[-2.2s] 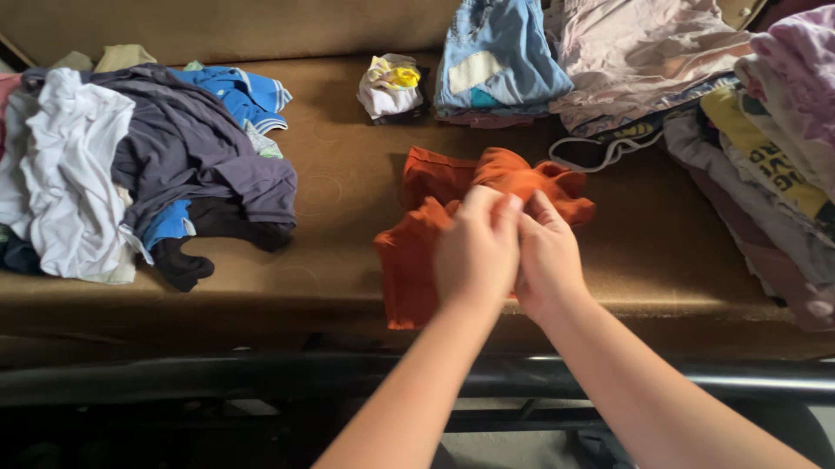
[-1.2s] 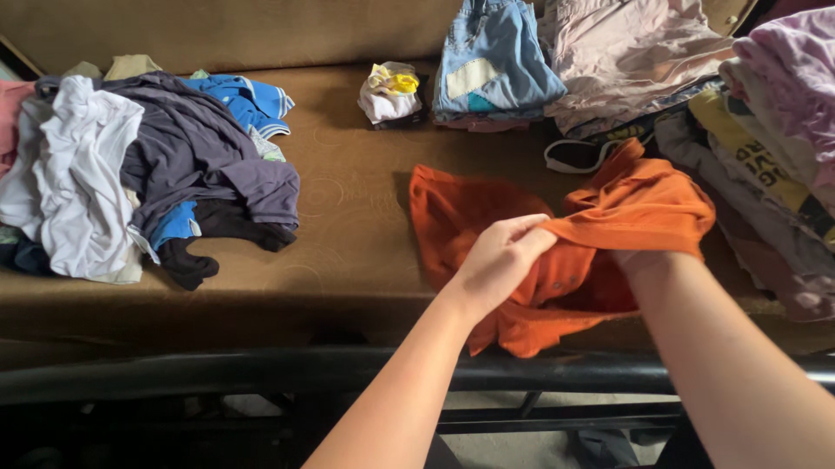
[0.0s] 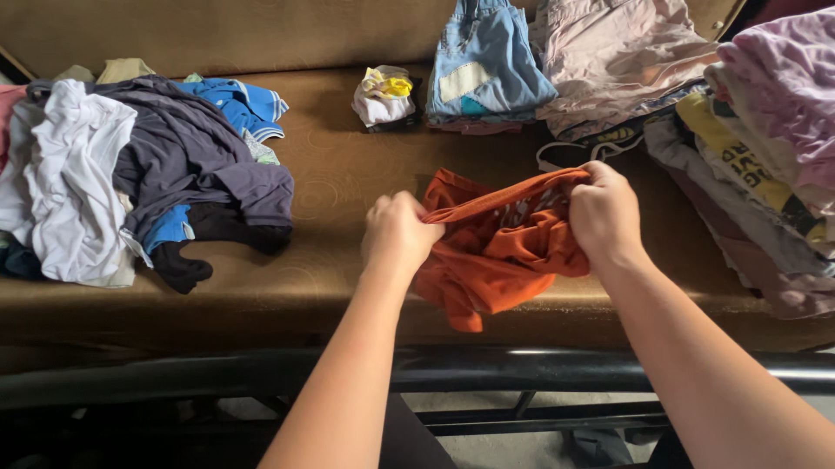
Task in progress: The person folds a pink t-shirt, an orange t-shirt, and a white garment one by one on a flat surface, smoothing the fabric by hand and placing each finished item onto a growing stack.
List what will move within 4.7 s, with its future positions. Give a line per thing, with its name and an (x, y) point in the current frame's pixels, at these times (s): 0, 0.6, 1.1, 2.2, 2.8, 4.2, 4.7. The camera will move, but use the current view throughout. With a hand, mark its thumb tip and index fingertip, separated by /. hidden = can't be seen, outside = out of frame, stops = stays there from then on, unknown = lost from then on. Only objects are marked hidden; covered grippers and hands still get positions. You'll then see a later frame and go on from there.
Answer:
orange t-shirt: (502, 245) (524, 227) (528, 228) (448, 257) (478, 210) (533, 266) (498, 253)
left hand: (444, 226)/(430, 216) (478, 177)/(477, 177) (527, 181)/(522, 174) (377, 217)/(367, 223) (418, 165)/(453, 168) (510, 222)/(518, 204) (456, 199)/(482, 198)
right hand: (579, 197)/(563, 175) (499, 209)/(489, 223) (527, 179)/(502, 173) (462, 256)/(447, 277) (507, 174)/(529, 156) (533, 202)/(510, 205) (531, 203)/(512, 208)

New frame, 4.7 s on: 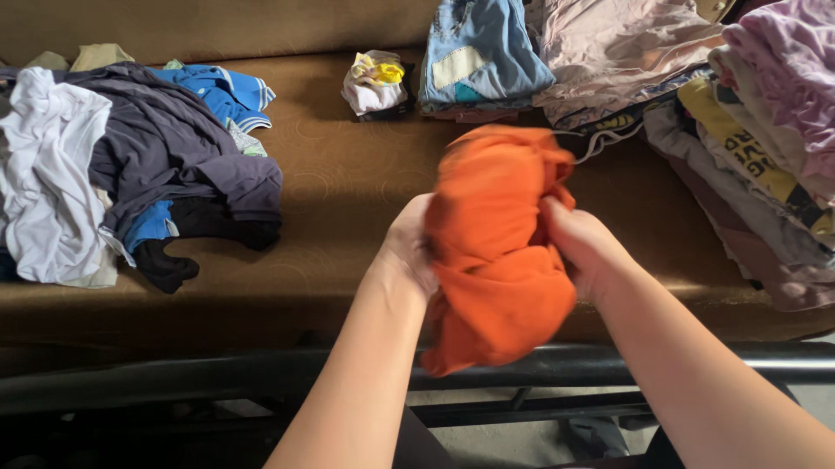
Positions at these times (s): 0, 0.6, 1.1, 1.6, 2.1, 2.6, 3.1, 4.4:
orange t-shirt: (498, 248) (522, 244) (520, 258) (549, 251) (481, 227) (537, 246) (574, 250) (530, 218)
left hand: (454, 192)/(481, 190) (454, 190)/(453, 188) (474, 152)/(480, 160) (478, 250)/(469, 200) (381, 77)/(387, 94) (386, 211)/(387, 210) (516, 277)/(496, 282) (299, 177)/(319, 166)
right hand: (532, 195)/(513, 200) (653, 160)/(560, 146) (576, 157)/(533, 159) (602, 162)/(576, 148) (550, 222)/(516, 230) (667, 173)/(624, 163) (626, 182)/(594, 171) (764, 181)/(726, 158)

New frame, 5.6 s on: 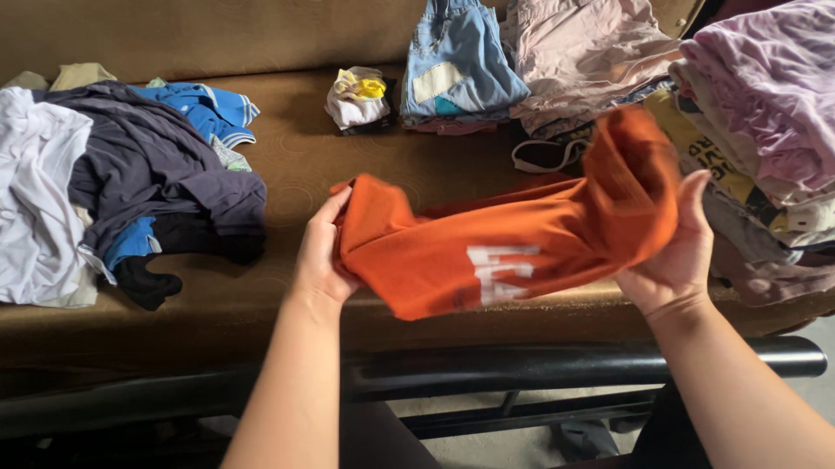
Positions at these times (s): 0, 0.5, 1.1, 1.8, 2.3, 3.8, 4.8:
orange t-shirt: (509, 241) (486, 251) (491, 263) (512, 278) (535, 301) (490, 252) (480, 254)
left hand: (346, 187)/(378, 185) (343, 215)/(362, 211) (469, 304)/(451, 312) (489, 234)/(500, 247) (451, 216)/(468, 220) (386, 204)/(355, 185) (524, 178)/(521, 192)
right hand: (699, 176)/(623, 157) (630, 186)/(610, 176) (544, 307)/(562, 299) (540, 252)/(541, 267) (568, 226)/(548, 233) (590, 176)/(547, 190) (583, 186)/(562, 162)

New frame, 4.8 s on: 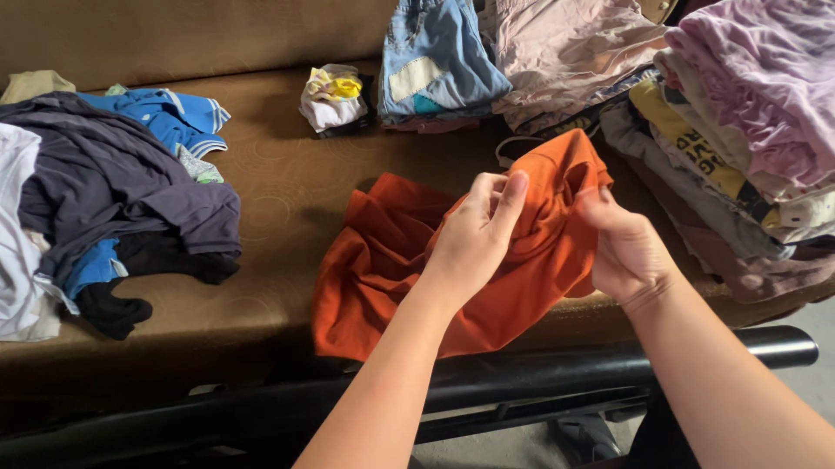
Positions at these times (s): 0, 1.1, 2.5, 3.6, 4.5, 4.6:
orange t-shirt: (476, 267) (467, 258) (492, 253) (486, 261) (462, 254) (443, 253)
left hand: (522, 186)/(518, 200) (493, 223)/(513, 209) (433, 176)/(434, 180) (456, 220)/(444, 209) (395, 208)/(409, 211) (363, 201)/(389, 195)
right hand: (585, 193)/(560, 166) (552, 211)/(516, 178) (614, 181)/(607, 164) (611, 191)/(607, 175) (520, 195)/(524, 210) (504, 254)/(527, 276)

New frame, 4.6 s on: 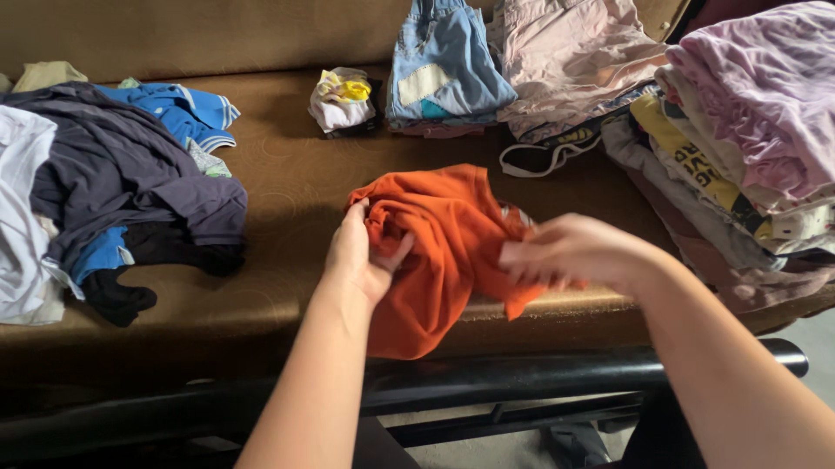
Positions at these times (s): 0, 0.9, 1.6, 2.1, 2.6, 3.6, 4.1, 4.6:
orange t-shirt: (446, 254) (464, 193) (432, 222) (475, 225) (461, 221) (441, 237) (431, 237) (416, 246)
left hand: (370, 200)/(395, 196) (311, 171)/(316, 171) (252, 180)/(269, 211) (394, 249)/(396, 246) (355, 226)/(309, 182) (342, 214)/(295, 182) (330, 214)/(284, 181) (310, 213)/(270, 171)
right hand: (506, 256)/(527, 279) (583, 170)/(595, 136) (589, 235)/(583, 215) (563, 226)/(610, 201) (592, 230)/(608, 192) (524, 238)/(541, 215) (513, 258)/(533, 230) (472, 268)/(507, 222)

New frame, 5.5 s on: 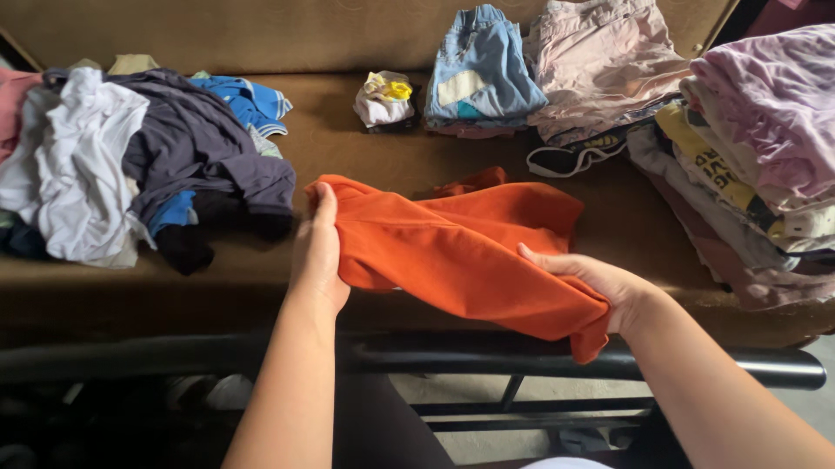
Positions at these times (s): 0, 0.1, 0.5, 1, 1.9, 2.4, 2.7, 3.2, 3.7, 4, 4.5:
orange t-shirt: (463, 254) (464, 259) (461, 282) (491, 270) (487, 284) (488, 143) (501, 17) (481, 198) (471, 204) (471, 223) (480, 243)
left hand: (316, 188)/(323, 182) (322, 190)/(341, 187) (282, 214)/(304, 224) (262, 175)/(218, 108) (358, 214)/(343, 207) (370, 68)/(371, 86) outside (339, 271)/(337, 244) (344, 292)/(337, 251) (370, 236)/(336, 268) (379, 155)/(350, 160)
right hand: (528, 245)/(506, 273) (538, 236)/(515, 247) (601, 211)/(561, 210) (713, 146)/(715, 126) (603, 219)/(588, 179) (559, 100)/(603, 3) (622, 3)/outside (616, 244)/(617, 231) (615, 263)/(599, 243) (579, 234)/(590, 279) (559, 144)/(569, 166)

